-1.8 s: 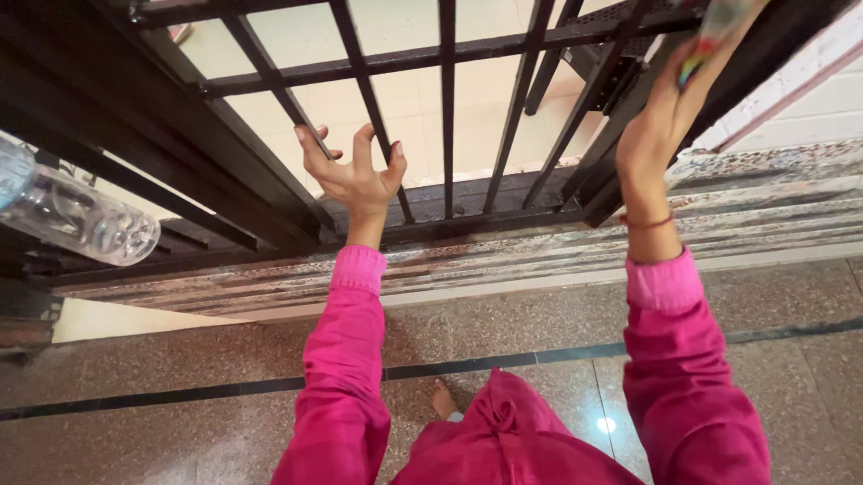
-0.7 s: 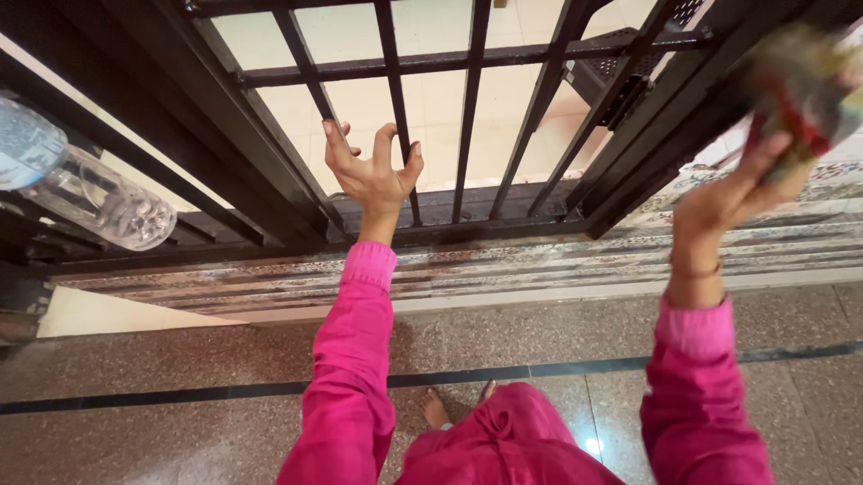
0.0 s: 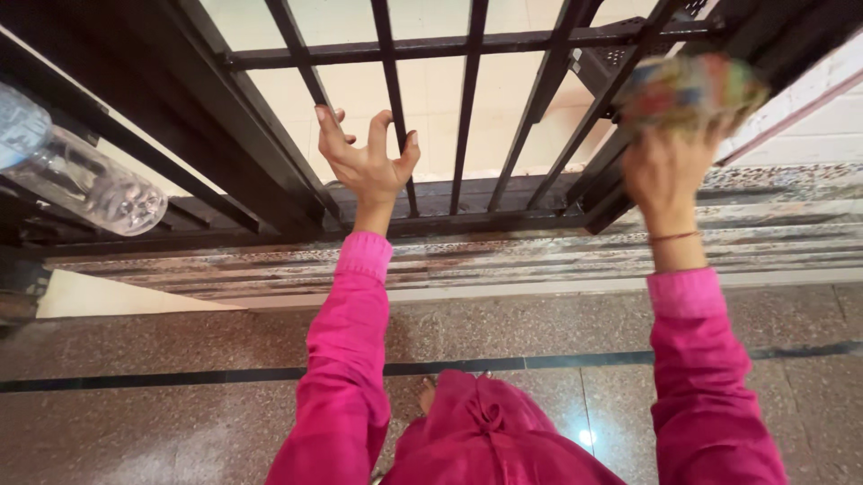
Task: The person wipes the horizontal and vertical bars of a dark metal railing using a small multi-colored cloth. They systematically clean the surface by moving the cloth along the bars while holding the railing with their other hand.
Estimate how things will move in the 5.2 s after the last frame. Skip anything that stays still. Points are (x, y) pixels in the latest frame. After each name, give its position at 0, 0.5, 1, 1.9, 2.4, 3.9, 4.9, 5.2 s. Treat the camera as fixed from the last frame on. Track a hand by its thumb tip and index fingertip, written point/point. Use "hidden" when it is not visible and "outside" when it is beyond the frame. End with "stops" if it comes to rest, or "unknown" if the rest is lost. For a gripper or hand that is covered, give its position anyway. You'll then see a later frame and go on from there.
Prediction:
multi-colored striped cloth: (690, 92) (576, 205) (698, 130) (590, 94) (558, 206) (563, 266) (519, 196) (522, 246)
left hand: (410, 126)/(385, 113) (410, 125)/(384, 111) (411, 126)/(384, 113) (411, 122)/(384, 108) (414, 123)/(389, 111) (422, 128)/(378, 123) (423, 159)/(396, 130) (437, 243)/(410, 203)
right hand: (657, 115)/(649, 95) (561, 231)/(565, 211) (682, 178)/(692, 148) (612, 117)/(640, 79) (556, 235)/(553, 225) (594, 251)/(569, 251) (495, 222)/(510, 195) (528, 242)/(523, 244)

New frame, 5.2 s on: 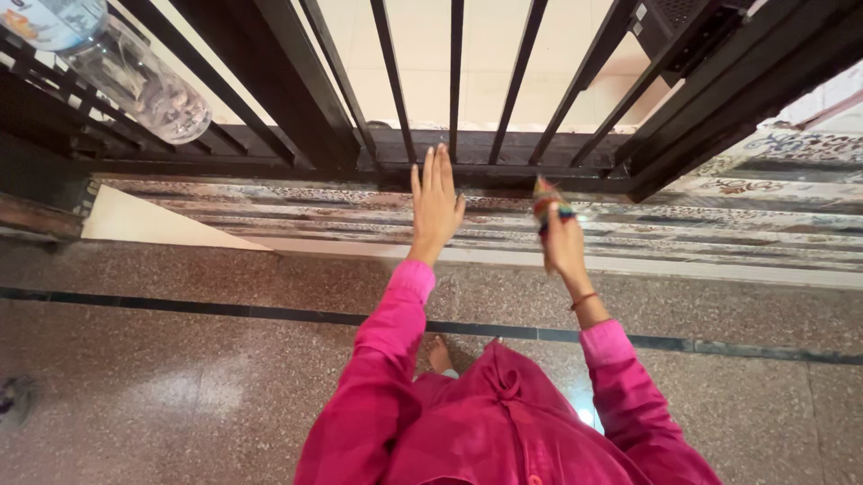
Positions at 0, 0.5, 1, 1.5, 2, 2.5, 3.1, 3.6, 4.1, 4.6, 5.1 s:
multi-colored striped cloth: (549, 205) (511, 155) (502, 140) (521, 171) (502, 155) (478, 145) (484, 190) (524, 163) (434, 139) (451, 237) (398, 239)
left hand: (463, 192)/(442, 147) (450, 199)/(445, 142) (454, 197)/(445, 146) (453, 195)/(447, 136) (452, 190)/(459, 128) (455, 183)/(452, 127) (456, 181)/(454, 125) (437, 201)/(434, 156) (405, 199)/(409, 143) (425, 210)/(402, 183) (359, 229)/(377, 225)
right hand: (556, 200)/(549, 204) (483, 189)/(504, 168) (493, 172)/(498, 135) (510, 205)/(514, 188) (484, 175)/(487, 150) (463, 167)/(467, 139) (486, 221)/(481, 207) (497, 184)/(507, 169) (438, 167)/(436, 131) (439, 216)/(433, 208) (492, 231)/(502, 217)

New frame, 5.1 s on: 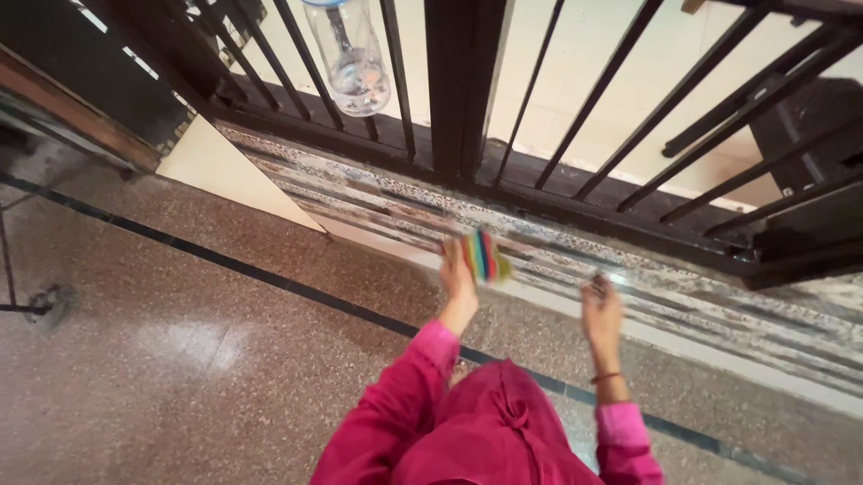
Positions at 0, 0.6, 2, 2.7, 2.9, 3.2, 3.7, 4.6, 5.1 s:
multi-colored striped cloth: (483, 257) (536, 184) (479, 261) (478, 183) (503, 155) (537, 47) (495, 168) (483, 193) (488, 185)
left hand: (451, 235)/(465, 237) (538, 208)/(534, 176) (473, 245)/(478, 242) (498, 179)/(486, 178) (502, 145)/(503, 145) (537, 82)/(537, 77) (506, 184)/(501, 194) (504, 216)/(491, 188) (497, 203)/(496, 193)
right hand: (583, 278)/(596, 267) (655, 240)/(676, 226) (682, 205)/(694, 199) (682, 202)/(696, 198) (681, 202)/(694, 196) (683, 204)/(696, 197) (681, 206)/(693, 200) stops

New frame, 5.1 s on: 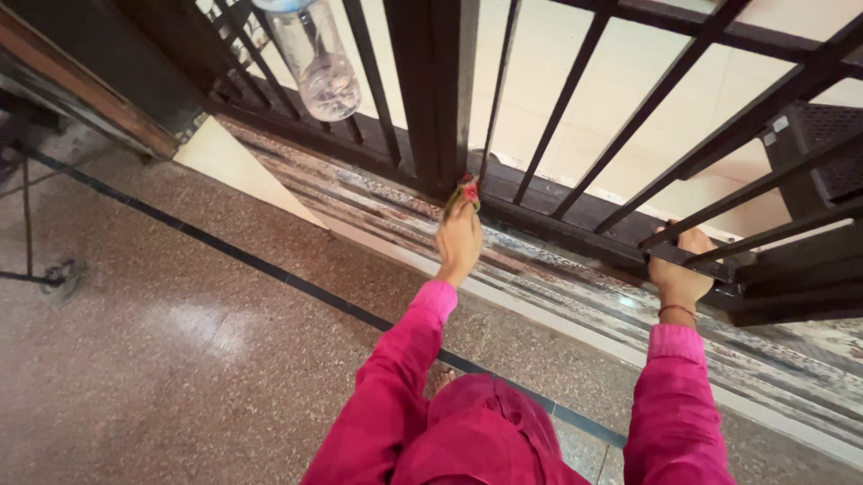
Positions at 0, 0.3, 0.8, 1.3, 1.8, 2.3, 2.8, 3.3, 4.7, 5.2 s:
multi-colored striped cloth: (464, 195) (478, 279) (502, 217) (514, 181) (577, 224) (614, 225) (599, 238) (593, 216) (650, 244) (588, 218)
left hand: (473, 213)/(473, 204) (453, 255)/(469, 249) (536, 227)/(528, 212) (534, 205)/(531, 171) (593, 257)/(596, 244) (620, 291)/(631, 254) (556, 256)/(545, 224) (539, 269)/(541, 213) (520, 271)/(525, 188) (520, 270)/(525, 189)
right hand: (658, 232)/(670, 228) (656, 228)/(666, 228) (661, 228)/(671, 225) (663, 235)/(673, 231) (658, 231)/(671, 227) (643, 238)/(663, 222) (641, 235)/(660, 223) (560, 239)/(571, 218) (625, 267)/(652, 243) (550, 244)/(592, 217)

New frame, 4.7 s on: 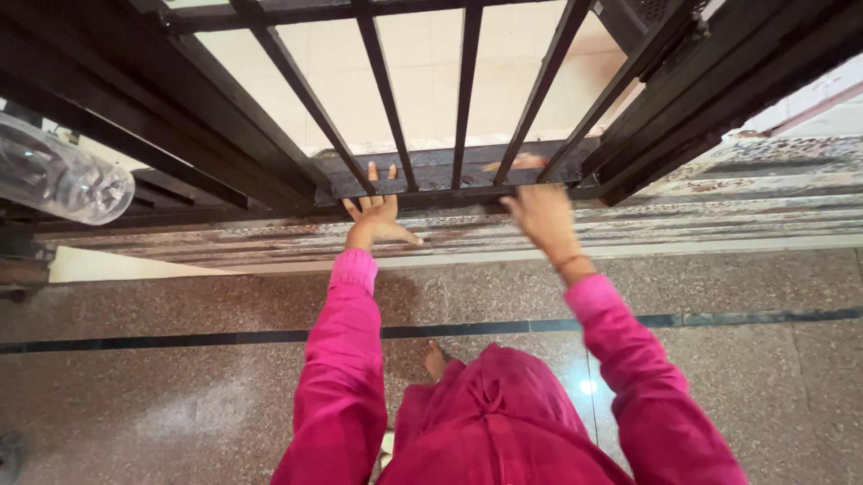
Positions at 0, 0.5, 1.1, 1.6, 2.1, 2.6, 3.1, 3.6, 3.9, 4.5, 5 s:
multi-colored striped cloth: (519, 166) (455, 169) (513, 159) (497, 193) (501, 271) (541, 192) (534, 200) (444, 221) (479, 246) (446, 292) (359, 200)
left hand: (421, 246)/(387, 164) (421, 244)/(389, 165) (420, 241)/(390, 163) (416, 241)/(390, 164) (415, 241)/(389, 164) (416, 238)/(388, 164) (416, 238)/(389, 165) (411, 233)/(392, 165) (412, 226)/(392, 171) (421, 281)/(435, 277) (344, 196)/(341, 190)
right hand: (506, 199)/(520, 165) (432, 210)/(456, 167) (484, 186)/(518, 152) (524, 214)/(515, 183) (512, 251)/(501, 249) (547, 181)/(549, 181) (544, 192)/(542, 189) (454, 242)/(447, 211) (482, 249)/(474, 233) (531, 274)/(529, 257) outside

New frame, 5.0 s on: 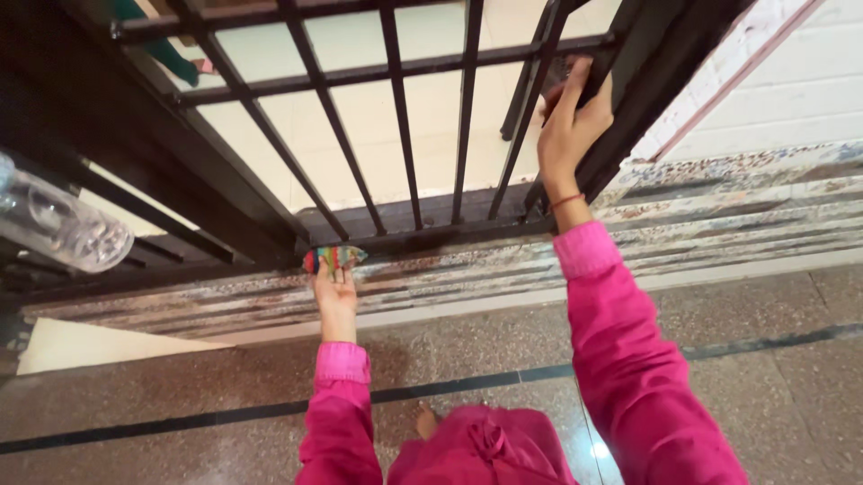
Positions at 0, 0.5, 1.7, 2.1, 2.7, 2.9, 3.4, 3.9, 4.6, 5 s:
multi-colored striped cloth: (333, 259) (362, 254) (497, 235) (367, 229) (528, 248) (486, 224) (505, 64) (478, 199) (547, 111) (539, 117)
left hand: (318, 255)/(316, 250) (340, 255)/(347, 247) (465, 233)/(487, 224) (351, 248)/(364, 230) (514, 255)/(523, 254) (470, 235)/(474, 220) (518, 125)/(511, 91) (489, 220)/(494, 208) (503, 92)/(518, 78) (500, 99)/(527, 84)
right hand: (581, 65)/(568, 65) (557, 75)/(557, 71) (560, 76)/(568, 72) (564, 77)/(572, 72) (562, 80)/(574, 71) (564, 80)/(582, 70) (565, 80)/(580, 69) (567, 81)/(586, 67) (559, 97)/(610, 72) (571, 99)/(602, 79)

